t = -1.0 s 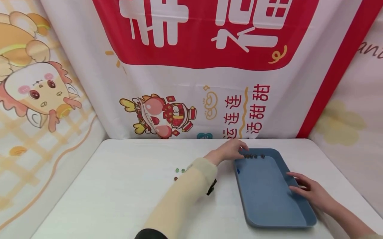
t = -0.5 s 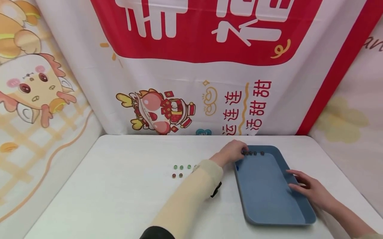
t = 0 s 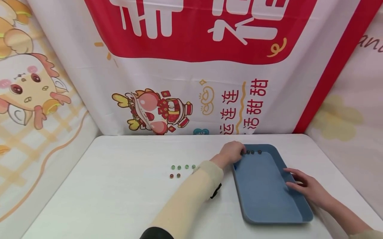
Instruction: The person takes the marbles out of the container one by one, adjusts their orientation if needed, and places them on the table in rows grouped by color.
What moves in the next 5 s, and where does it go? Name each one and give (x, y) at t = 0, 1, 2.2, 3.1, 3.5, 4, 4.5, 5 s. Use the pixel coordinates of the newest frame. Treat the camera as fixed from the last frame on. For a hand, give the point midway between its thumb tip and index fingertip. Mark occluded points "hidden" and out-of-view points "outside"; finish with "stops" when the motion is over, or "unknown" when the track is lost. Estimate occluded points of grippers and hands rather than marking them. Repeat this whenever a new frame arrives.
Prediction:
brown glass marble: (243, 153) (244, 155) (216, 168) (189, 169) (186, 174) stops
left hand: (240, 154) (241, 156) (214, 169) (186, 169) (184, 175) (185, 176) (184, 177) (189, 157)

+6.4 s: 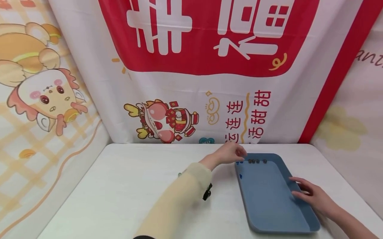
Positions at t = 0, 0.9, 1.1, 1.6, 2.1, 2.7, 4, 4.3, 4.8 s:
brown glass marble: (250, 161) (250, 161) (250, 161) (251, 164) (253, 165) (246, 161) (209, 168) (203, 176) (201, 181)
left hand: (242, 158) (251, 163) (250, 163) (249, 165) (251, 165) (244, 162) (208, 168) (203, 176) (199, 182)

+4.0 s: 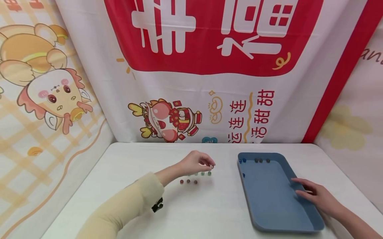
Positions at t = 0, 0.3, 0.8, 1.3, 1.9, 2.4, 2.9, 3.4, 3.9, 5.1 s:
brown glass marble: (212, 167) (206, 175) (204, 180) stops
left hand: (211, 167) (206, 175) (202, 181) (201, 182) (204, 172) (230, 161) (252, 162) stops

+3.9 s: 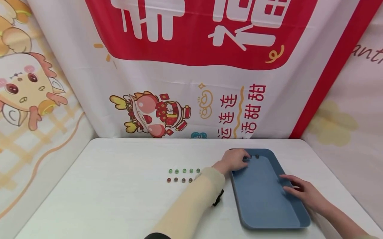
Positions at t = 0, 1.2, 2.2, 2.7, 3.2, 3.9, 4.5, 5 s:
brown glass marble: (245, 158) (246, 160) (232, 171) (214, 172) (200, 172) (199, 179) stops
left hand: (246, 161) (244, 160) (229, 170) (213, 172) (198, 173) (197, 180) (197, 181) (204, 170)

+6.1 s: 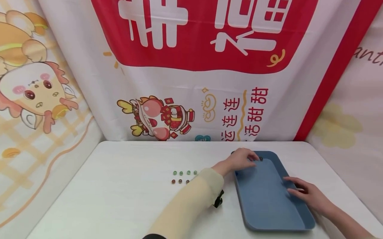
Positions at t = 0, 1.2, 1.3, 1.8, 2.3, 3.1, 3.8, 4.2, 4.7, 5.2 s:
brown glass marble: (254, 159) (254, 159) (254, 159) (252, 164) (253, 165) (247, 167) (221, 173) (213, 171) (212, 178) (210, 182)
left hand: (254, 162) (253, 164) (253, 163) (250, 165) (250, 165) (244, 166) (219, 172) (211, 170) (209, 179) (208, 182)

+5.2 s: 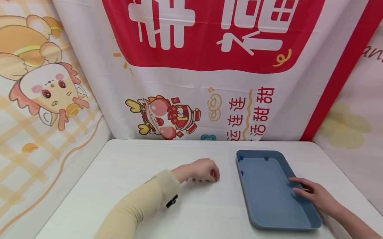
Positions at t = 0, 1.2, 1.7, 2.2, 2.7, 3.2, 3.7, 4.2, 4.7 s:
left hand: (214, 180) (239, 162) (258, 161) (261, 159) (264, 157) (265, 161) stops

